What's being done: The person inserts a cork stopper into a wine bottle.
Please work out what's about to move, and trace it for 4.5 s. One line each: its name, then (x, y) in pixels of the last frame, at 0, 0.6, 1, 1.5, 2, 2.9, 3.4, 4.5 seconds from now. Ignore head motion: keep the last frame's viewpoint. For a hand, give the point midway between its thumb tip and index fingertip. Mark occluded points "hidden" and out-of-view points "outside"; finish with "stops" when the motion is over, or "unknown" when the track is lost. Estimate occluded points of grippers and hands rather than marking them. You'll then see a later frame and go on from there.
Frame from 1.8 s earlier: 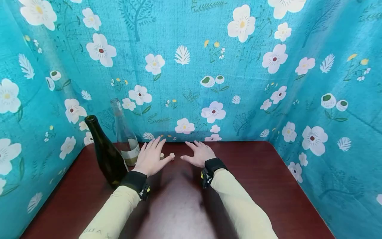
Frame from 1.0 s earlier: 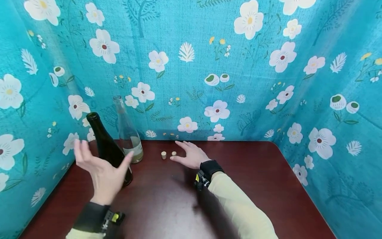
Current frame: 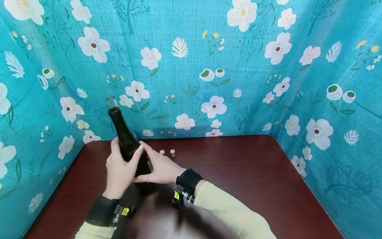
dark green wine bottle: (131, 150) (182, 144) (203, 153) (206, 159) stops
small cork stopper: (162, 153) (162, 153) (162, 153) (162, 153) (162, 153) (163, 153) (162, 138) (212, 117)
left hand: (128, 141) (183, 140) (203, 146) (206, 152) (196, 154) (161, 151) (160, 136) (209, 119)
right hand: (134, 158) (174, 154) (193, 157) (196, 162) stops

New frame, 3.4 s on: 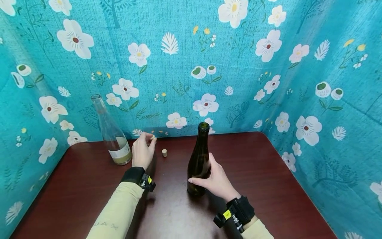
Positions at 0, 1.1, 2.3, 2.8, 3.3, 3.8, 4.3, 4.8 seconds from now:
dark green wine bottle: (199, 161) (200, 161) (200, 162) (200, 162) (199, 163) (200, 161) (209, 157) (244, 130)
small cork stopper: (153, 138) (204, 116) (205, 123) (204, 124) (204, 125) (205, 122) (219, 117) (259, 91)
left hand: (150, 137) (201, 119) (205, 127) (204, 129) (202, 132) (195, 163) (191, 168) (167, 176)
right hand: (191, 164) (190, 165) (190, 164) (190, 165) (190, 165) (190, 166) (199, 161) (234, 134)

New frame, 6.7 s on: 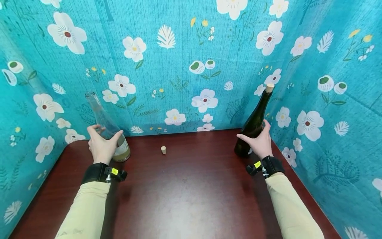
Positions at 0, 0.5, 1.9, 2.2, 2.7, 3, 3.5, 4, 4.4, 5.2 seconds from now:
clear glass wine bottle: (110, 129) (121, 116) (196, 142) (197, 148) (196, 152) stops
small cork stopper: (164, 150) (164, 150) (164, 150) (164, 150) (164, 150) (164, 150) (164, 150) (164, 150) (161, 150) (174, 124)
left hand: (105, 127) (120, 116) (193, 144) (194, 147) (192, 150) (192, 152) (169, 141) (162, 143) (158, 146) (170, 124)
right hand: (247, 125) (241, 112) (189, 151) (190, 155) (190, 159) stops

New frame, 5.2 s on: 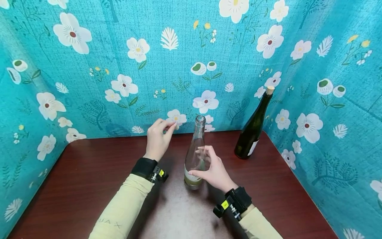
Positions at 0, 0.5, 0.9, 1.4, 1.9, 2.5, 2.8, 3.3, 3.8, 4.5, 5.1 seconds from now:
clear glass wine bottle: (196, 154) (196, 155) (196, 155) (196, 154) (196, 155) (196, 155) (196, 155) (195, 155) (196, 154) (201, 153) (250, 142)
small cork stopper: (176, 124) (188, 112) (194, 110) (199, 111) (202, 116) (201, 119) (200, 119) (200, 119) (200, 117) (208, 114) (277, 105)
left hand: (172, 124) (181, 108) (187, 107) (194, 108) (198, 116) (202, 120) (200, 123) (199, 123) (193, 155) (197, 157) (199, 162)
right hand: (190, 160) (190, 160) (190, 160) (190, 160) (190, 160) (190, 160) (190, 160) (189, 160) (190, 160) (193, 159) (237, 149)

